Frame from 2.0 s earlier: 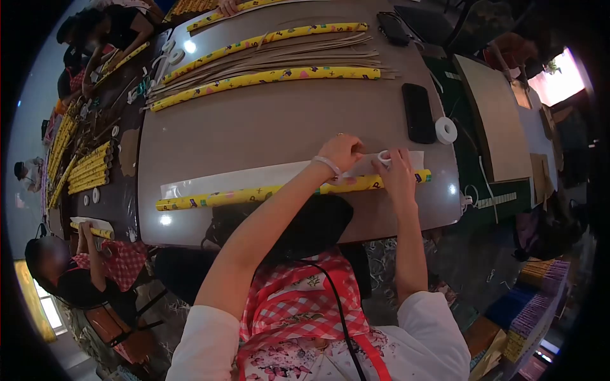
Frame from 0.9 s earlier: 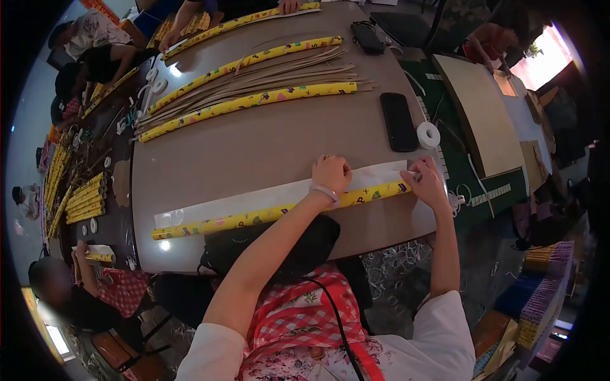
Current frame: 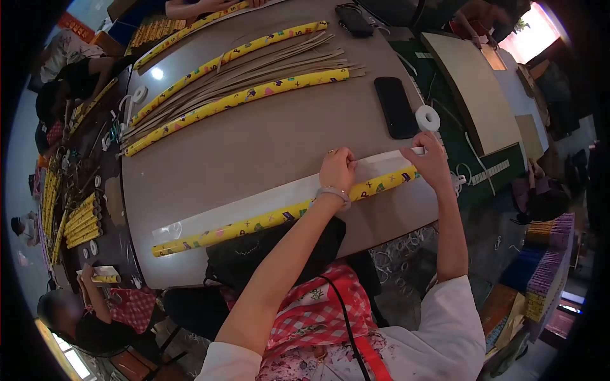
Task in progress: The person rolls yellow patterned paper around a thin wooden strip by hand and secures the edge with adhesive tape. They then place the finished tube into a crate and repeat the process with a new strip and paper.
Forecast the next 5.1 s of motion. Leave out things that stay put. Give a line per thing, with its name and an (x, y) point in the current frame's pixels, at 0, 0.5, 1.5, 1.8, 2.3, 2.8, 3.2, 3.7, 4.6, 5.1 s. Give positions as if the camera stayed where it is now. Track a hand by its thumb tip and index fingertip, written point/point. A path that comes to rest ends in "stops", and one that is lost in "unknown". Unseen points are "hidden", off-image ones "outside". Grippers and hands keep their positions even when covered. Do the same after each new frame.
small white tape roll: (417, 150) (415, 149) (409, 149) (411, 142) (408, 142) (406, 144) (405, 145) (404, 145) (413, 146) (414, 148)
right hand: (405, 149)/(417, 149) (403, 149)/(414, 150) (402, 141)/(401, 147) (403, 146)/(408, 150) (400, 147)/(409, 147) (399, 148)/(409, 144) (400, 149)/(409, 145) (399, 149)/(409, 146) (405, 150)/(418, 142) (405, 149)/(415, 144)

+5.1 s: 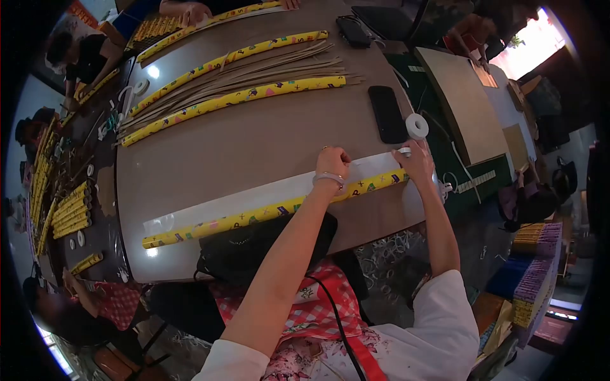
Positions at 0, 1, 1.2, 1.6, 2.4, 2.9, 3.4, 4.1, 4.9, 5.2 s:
left hand: (344, 164)/(345, 163) (345, 163)/(343, 158) (345, 162)/(341, 158) (345, 162)/(341, 158) (343, 164)/(342, 160) (377, 155)/(376, 150) (392, 154)/(389, 153) stops
right hand: (395, 153)/(405, 149) (378, 153)/(387, 136) (358, 161)/(367, 140) (366, 164)/(369, 141) (406, 143)/(407, 139) (402, 159)/(404, 153) stops

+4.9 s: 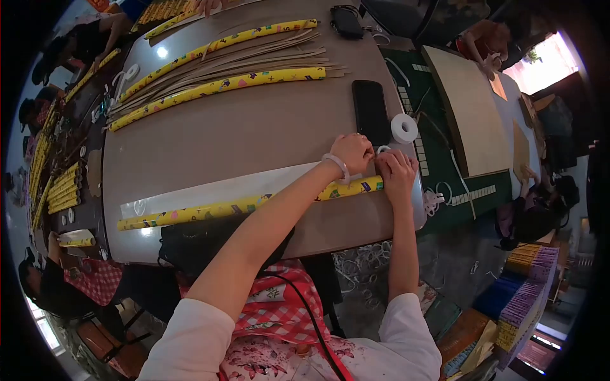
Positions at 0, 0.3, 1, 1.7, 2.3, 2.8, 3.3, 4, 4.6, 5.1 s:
yellow patterned paper tube with white flap: (248, 202) (248, 202) (248, 202) (248, 202) (248, 202) (248, 202) (248, 202) (237, 182) (230, 181) (227, 182)
small white tape roll: (383, 151) (383, 154) (389, 159) (370, 170) (325, 180) (325, 180) (325, 180) hidden hidden hidden
left hand: (370, 156)/(367, 156) (368, 157)/(366, 157) (367, 156)/(374, 145) (154, 259)/(152, 253) (110, 216)/(110, 214) (113, 214)/(113, 212) (122, 212)/(120, 210) stops
right hand: (382, 161)/(382, 157) (381, 164)/(382, 161) (391, 167)/(392, 152) (385, 159)/(388, 149) (175, 189)/(183, 187) (178, 188)/(185, 184) (134, 205)/(138, 201) (135, 207)/(137, 201) (122, 208)/(125, 202) (116, 213)/(119, 208)

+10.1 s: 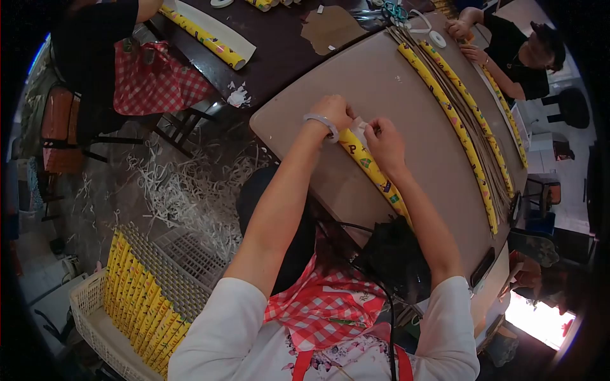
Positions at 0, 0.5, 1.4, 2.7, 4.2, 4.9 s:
yellow patterned paper tube with white flap: (393, 193) (403, 207) (420, 233) (420, 237) (414, 223) (434, 247)
white tape backing strip: (361, 125) (402, 168) (429, 222) stops
left hand: (348, 120)/(347, 115) (348, 119)/(346, 115) (382, 162)/(390, 149) (390, 202)/(404, 194) (360, 163)/(366, 160) (472, 259)/(472, 258)
right hand: (368, 127)/(372, 128) (418, 184)/(420, 183) (450, 299)/(458, 293) (474, 266)/(477, 263) (493, 159)/(492, 164) (507, 276)/(503, 276)

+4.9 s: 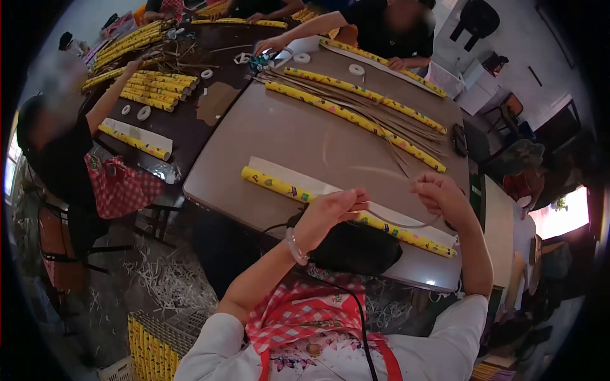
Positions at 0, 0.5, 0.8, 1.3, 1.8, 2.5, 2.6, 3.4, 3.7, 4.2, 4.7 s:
yellow patterned paper tube with white flap: (357, 213) (357, 213) (357, 213) (335, 209) (327, 203) (320, 205) stops
thin wooden strip: (419, 226) (364, 222) (360, 229) (354, 243) (335, 198) (287, 165) stops
left hand: (350, 192)/(363, 194) (305, 191)/(313, 186) (303, 202)/(310, 199) (316, 218)/(325, 216) (277, 184)/(273, 177) (274, 173)/(266, 167) (274, 173)/(265, 167) (272, 170)/(266, 170) (273, 171)/(266, 170) (272, 173)/(266, 170) (273, 169)/(265, 163)
right hand: (418, 184)/(417, 188) (402, 243)/(399, 249) (410, 250)/(406, 254) (304, 210)/(305, 200) (305, 161)/(304, 164) (280, 165)/(282, 169) (280, 166)/(283, 170) (284, 169)/(286, 173) stops

